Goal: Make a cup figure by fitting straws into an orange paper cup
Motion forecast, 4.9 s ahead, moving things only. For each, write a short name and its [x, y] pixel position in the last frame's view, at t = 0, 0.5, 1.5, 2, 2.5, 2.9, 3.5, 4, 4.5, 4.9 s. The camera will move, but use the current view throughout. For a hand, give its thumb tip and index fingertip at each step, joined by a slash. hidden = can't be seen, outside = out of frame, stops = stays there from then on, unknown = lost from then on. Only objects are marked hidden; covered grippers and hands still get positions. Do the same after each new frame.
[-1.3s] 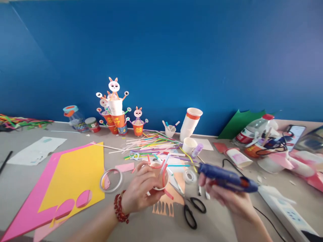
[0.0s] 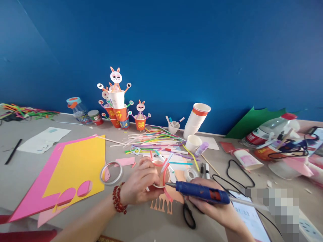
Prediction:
orange paper cup with straws: [160, 177] [158, 174] [162, 181] [160, 177] [161, 173] [161, 173] [159, 181] [161, 184] [160, 186] [157, 171]
blue hot glue gun: [202, 193] [200, 186] [191, 185] [191, 192] [197, 191] [197, 192] [191, 187] [188, 193] [189, 203] [200, 204]
left hand: [164, 186]/[157, 187] [162, 183]/[157, 185] [163, 190]/[161, 192] [159, 183]/[160, 185] [161, 182]/[163, 185] [161, 179]/[161, 185] [158, 177]/[160, 181] [157, 178]/[158, 183] [155, 179]/[157, 185] [152, 176]/[156, 180]
right hand: [190, 196]/[189, 199] [183, 191]/[181, 190] [176, 191]/[175, 190] [176, 195]/[173, 193] [179, 196]/[177, 190] [179, 195]/[176, 190] [177, 194]/[175, 188] [176, 194]/[174, 193] [181, 204]/[175, 194] [188, 202]/[186, 194]

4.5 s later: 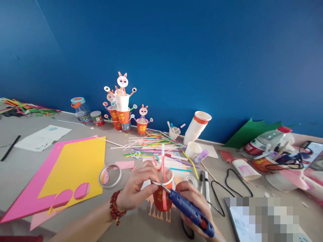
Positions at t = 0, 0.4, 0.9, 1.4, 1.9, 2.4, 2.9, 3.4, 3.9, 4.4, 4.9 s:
orange paper cup with straws: [163, 192] [159, 176] [158, 171] [159, 171] [159, 171] [159, 173] [159, 179] stops
blue hot glue gun: [190, 210] [201, 211] [196, 199] [197, 197] [197, 197] [198, 197] [203, 199] [214, 186] [228, 156] [214, 162] [214, 162]
left hand: [158, 184]/[159, 190] [154, 181]/[158, 185] [155, 179]/[158, 183] [155, 179]/[159, 183] [154, 179]/[158, 183] [155, 179]/[158, 184] [156, 179]/[158, 183] [153, 176]/[155, 179] [154, 176]/[154, 181] [155, 177]/[155, 181] [159, 182]/[160, 185]
right hand: [181, 211]/[176, 201] [189, 210]/[187, 201] [188, 204]/[189, 201] [188, 201]/[194, 202] [188, 202]/[193, 202] [189, 201]/[194, 202] [190, 202]/[195, 202] [194, 184]/[196, 179] [221, 161]/[230, 151] [218, 163]/[221, 155] [169, 188]/[167, 186]

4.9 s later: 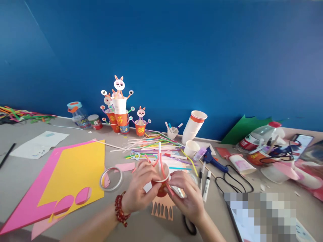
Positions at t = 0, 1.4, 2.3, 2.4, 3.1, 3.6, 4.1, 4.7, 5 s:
left hand: [160, 181]/[161, 185] [162, 186]/[167, 186] [165, 187]/[166, 194] [165, 188]/[165, 194] [163, 188]/[163, 195] [163, 188]/[165, 194] [167, 193]/[165, 194] [167, 194]/[170, 195] [167, 194]/[171, 196]
right hand: [170, 186]/[168, 185] [175, 190]/[174, 188] [174, 189]/[173, 188] [174, 188]/[173, 188] [172, 190]/[171, 191] [172, 189]/[171, 190] [171, 191]/[171, 186] [171, 199]/[175, 189] [171, 198]/[177, 189]

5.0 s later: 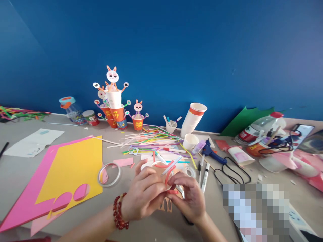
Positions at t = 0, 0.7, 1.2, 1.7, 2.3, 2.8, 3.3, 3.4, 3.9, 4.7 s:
orange paper cup with straws: [161, 179] [161, 177] [161, 177] [161, 181] [158, 190] [155, 169] [159, 174] [159, 174] [154, 179] [151, 189]
left hand: [165, 189]/[168, 191] [163, 190]/[168, 191] [163, 190]/[166, 192] [157, 179]/[155, 182] [148, 177]/[145, 174] [157, 178]/[159, 182] [159, 183]/[162, 187] [159, 183]/[162, 188] [132, 166]/[135, 158] [150, 195]/[158, 171]
right hand: [168, 193]/[175, 184] [167, 193]/[175, 184] [184, 202]/[184, 181] [188, 172]/[186, 183] [179, 174]/[180, 188] [173, 184]/[171, 178] [167, 186]/[163, 183] [167, 186]/[163, 185] [171, 184]/[168, 181] [168, 186]/[165, 184]

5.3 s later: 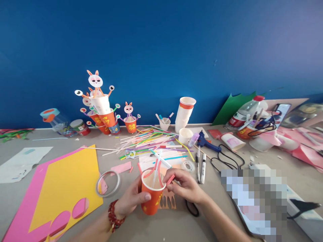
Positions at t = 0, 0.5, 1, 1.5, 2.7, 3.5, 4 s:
right hand: [168, 185]/[165, 183] [168, 187]/[165, 183] [168, 189]/[167, 188] [168, 191]/[167, 190] [170, 185]/[166, 185] [170, 187]/[169, 187] [170, 186]/[169, 188]

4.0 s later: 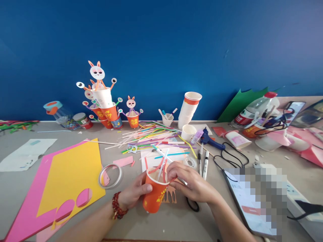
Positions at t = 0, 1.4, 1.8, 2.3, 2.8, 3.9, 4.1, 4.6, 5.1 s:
orange paper cup with straws: [154, 191] [154, 192] [154, 192] [155, 193] [154, 189] [156, 175] [153, 172] [153, 172] [152, 168]
left hand: [151, 187]/[161, 172] [151, 186]/[162, 171] [151, 188]/[162, 172] [151, 194]/[161, 170] [150, 207]/[161, 172] [159, 184]/[158, 171] [159, 179]/[161, 177] [154, 180]/[161, 176] [154, 176]/[159, 172]
right hand: [172, 182]/[171, 183] [172, 184]/[169, 184] [172, 188]/[167, 183] [172, 192]/[170, 188] [171, 195]/[169, 193] [166, 178]/[165, 179] [164, 179]/[162, 180] [161, 179]/[159, 179] [160, 177]/[156, 175]

